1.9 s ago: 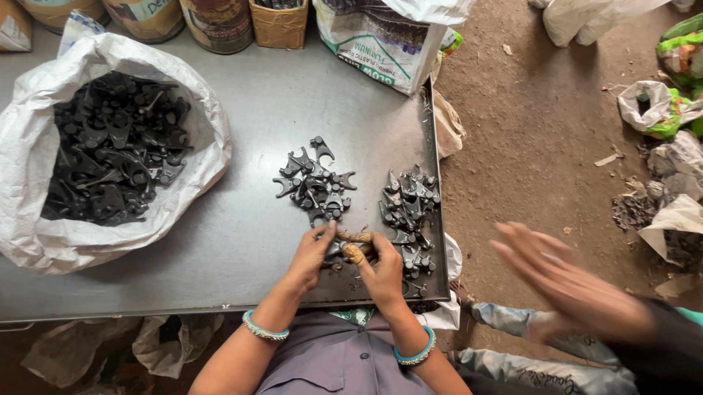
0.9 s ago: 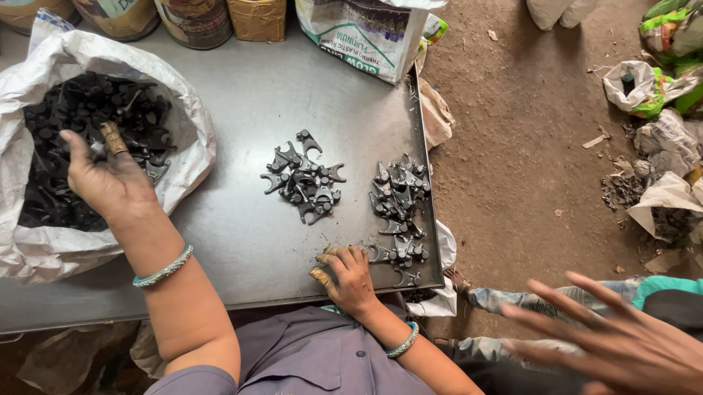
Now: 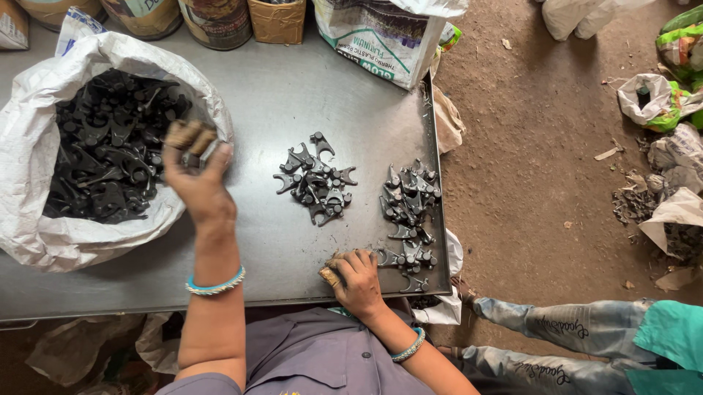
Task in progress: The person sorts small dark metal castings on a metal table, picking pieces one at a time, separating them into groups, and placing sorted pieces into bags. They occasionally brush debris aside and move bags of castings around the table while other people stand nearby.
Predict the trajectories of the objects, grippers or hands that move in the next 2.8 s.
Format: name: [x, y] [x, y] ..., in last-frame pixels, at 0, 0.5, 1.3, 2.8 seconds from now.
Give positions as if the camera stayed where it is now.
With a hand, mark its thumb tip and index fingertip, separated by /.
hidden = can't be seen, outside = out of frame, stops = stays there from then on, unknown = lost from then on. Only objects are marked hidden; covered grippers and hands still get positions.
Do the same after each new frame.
left hand: [229, 138]/[181, 110] [290, 161]/[246, 129] [321, 186]/[315, 158] unknown
right hand: [323, 273]/[329, 264] [330, 271]/[337, 264] [349, 286]/[358, 277] outside

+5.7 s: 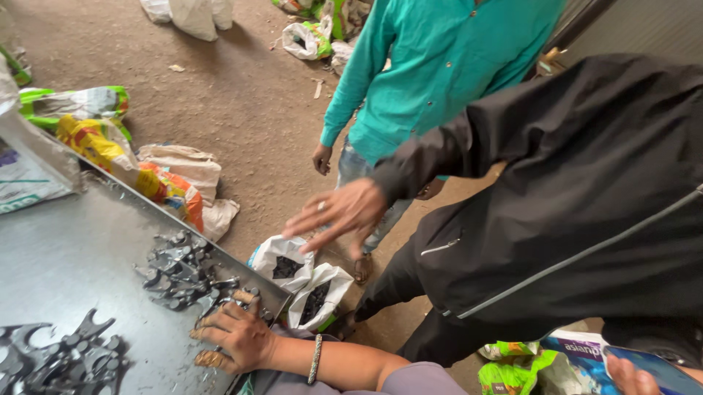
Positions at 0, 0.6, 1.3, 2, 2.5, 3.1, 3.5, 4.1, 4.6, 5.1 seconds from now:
small pile of forked metal castings: [60, 360] [60, 360] [60, 360] [124, 323] [138, 321] [145, 320] [147, 318] [157, 306] [118, 342] [1, 361]
left hand: [94, 381]/[27, 315] [118, 342]/[49, 294] [138, 337]/[75, 281] [175, 320]/[106, 262] [191, 331]/[120, 279] [189, 328]/[112, 277] [186, 330]/[109, 277] [184, 347]/[99, 284] outside outside
right hand: [202, 362]/[200, 336] [246, 299]/[239, 278] [238, 313]/[228, 288] [228, 321]/[187, 279] [228, 313]/[195, 278] [226, 313]/[195, 278] [225, 311]/[194, 278] [234, 319]/[205, 281] [140, 273]/[161, 188] outside

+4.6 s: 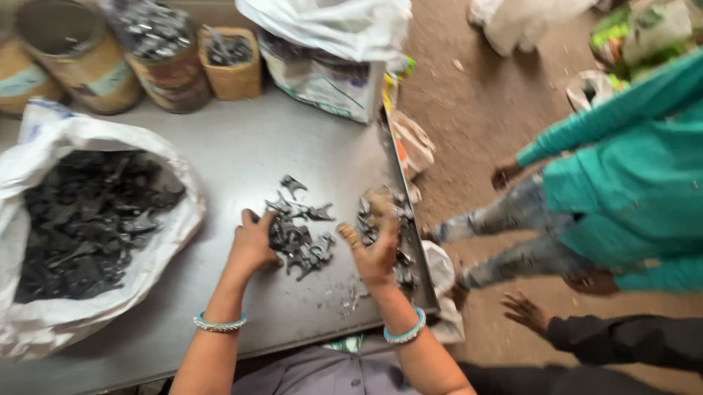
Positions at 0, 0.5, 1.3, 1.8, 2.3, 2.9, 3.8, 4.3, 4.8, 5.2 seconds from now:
small pile of forked metal castings: [297, 233] [262, 195] [288, 190] [196, 137] stops
forked metal casting: hidden hidden hidden [276, 148] [267, 181] [246, 194] hidden hidden hidden hidden
forked metal casting: hidden hidden hidden hidden hidden hidden [261, 169] [269, 175] [235, 189] [213, 187]
left hand: [284, 263]/[280, 206] [235, 187]/[241, 150] [281, 180]/[287, 151] [239, 169]/[232, 150] [254, 179]/[260, 178] [242, 177]/[249, 184] [233, 187]/[207, 167] [235, 174]/[211, 158] [225, 167]/[242, 179] [204, 160]/[216, 168]
right hand: [342, 227]/[375, 200] [284, 190]/[293, 168] [291, 180]/[286, 148] [268, 158]/[274, 138] [279, 171]/[281, 161] [265, 173]/[265, 173] [255, 177]/[258, 159] [280, 170]/[276, 166] [243, 171]/[244, 173] [236, 172]/[241, 160]

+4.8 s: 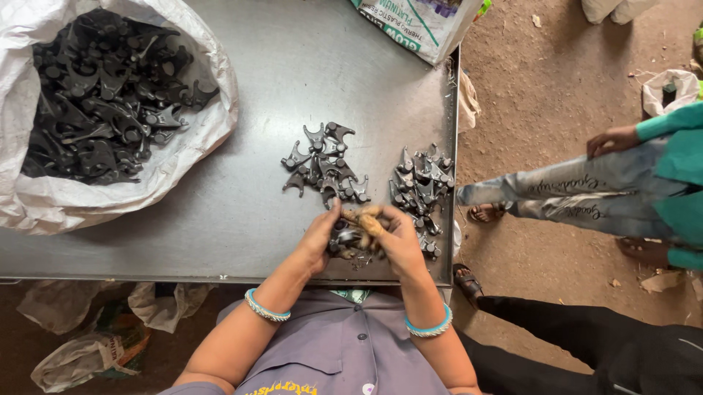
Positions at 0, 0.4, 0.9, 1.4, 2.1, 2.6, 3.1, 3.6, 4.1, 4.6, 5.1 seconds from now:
forked metal casting: [347, 235] [321, 227] [323, 224] [336, 240] [234, 165] hidden hidden hidden hidden hidden hidden
forked metal casting: [355, 190] [353, 197] [370, 209] [351, 226] [236, 147] hidden hidden hidden hidden hidden hidden
forked metal casting: hidden hidden hidden [336, 190] [337, 194] [343, 214] [386, 205] [412, 195] hidden hidden hidden
forked metal casting: hidden hidden hidden hidden hidden hidden [321, 192] [321, 192] [331, 190] [351, 200] hidden
left hand: [338, 201]/[355, 217] [316, 189]/[326, 200] [322, 188]/[335, 195] [344, 205]/[354, 207] [200, 129]/[226, 131] [156, 99]/[124, 87] [302, 193]/[283, 160] [297, 203]/[284, 136] [285, 204]/[282, 141] [286, 204]/[274, 141] [320, 206]/[311, 143]
right hand: [367, 219]/[361, 214] [349, 208]/[360, 194] [381, 208]/[379, 201] [370, 217]/[360, 215] [342, 214]/[355, 185] [344, 222]/[352, 202] [382, 212]/[387, 201] [399, 192]/[407, 183] [324, 196]/[336, 179] [340, 213]/[354, 193] [322, 231]/[324, 214]

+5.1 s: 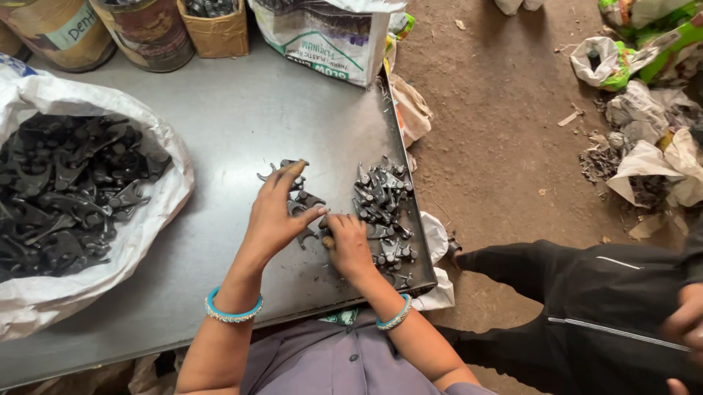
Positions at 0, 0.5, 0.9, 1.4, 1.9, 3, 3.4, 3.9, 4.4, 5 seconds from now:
forked metal casting: [326, 228] [332, 235] [329, 223] [322, 225] [289, 236] [243, 227] [232, 217] [359, 238] hidden hidden
forked metal casting: hidden hidden hidden hidden hidden [291, 198] [309, 224] [410, 218] hidden hidden
forked metal casting: hidden hidden hidden hidden hidden hidden [258, 225] [258, 225] [285, 215] [276, 223]
left hand: [320, 211]/[299, 162] [296, 214]/[290, 197] [296, 216]/[305, 208] [304, 223]/[306, 224] [303, 229]/[300, 233] [270, 223]/[264, 218] [259, 209]/[254, 207] [375, 240]/[366, 237] [279, 232]/[252, 190] [274, 225]/[263, 215]
right hand: [326, 236]/[323, 221] [340, 240]/[346, 220] [344, 225]/[349, 202] [337, 225]/[334, 214] [329, 224]/[323, 222] [297, 204]/[287, 181] [303, 231]/[301, 210] [397, 210]/[405, 198] [302, 231]/[300, 205] [324, 229]/[324, 206]

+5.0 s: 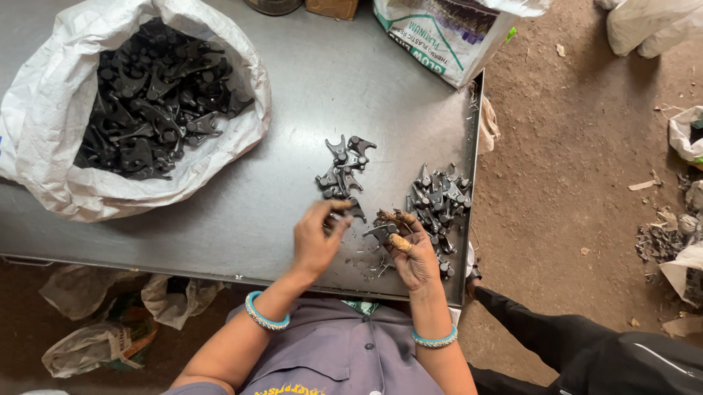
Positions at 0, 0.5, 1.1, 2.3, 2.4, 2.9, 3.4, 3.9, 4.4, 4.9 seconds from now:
forked metal casting: [382, 233] [355, 223] [318, 208] [356, 234] [356, 239] [332, 218] [341, 222] [354, 230] [349, 240] [344, 238]
forked metal casting: hidden hidden [344, 211] [352, 262] [346, 264] [339, 257] [362, 253] [380, 246] [366, 242] [357, 246]
left hand: [352, 219]/[345, 206] [349, 217]/[349, 221] [329, 199]/[326, 190] [305, 188]/[368, 167] [309, 191]/[370, 173] [300, 178]/[341, 164] [312, 184]/[344, 165] [361, 229]/[363, 193] [358, 236]/[355, 234] [353, 229]/[350, 236]
right hand: [396, 238]/[400, 215] [369, 236]/[371, 223] [336, 228]/[352, 194] [349, 270]/[343, 256] [347, 273]/[339, 258] [337, 273]/[342, 264] [354, 263]/[369, 252] [382, 257]/[395, 247] [378, 251]/[389, 238] [368, 253]/[377, 234]

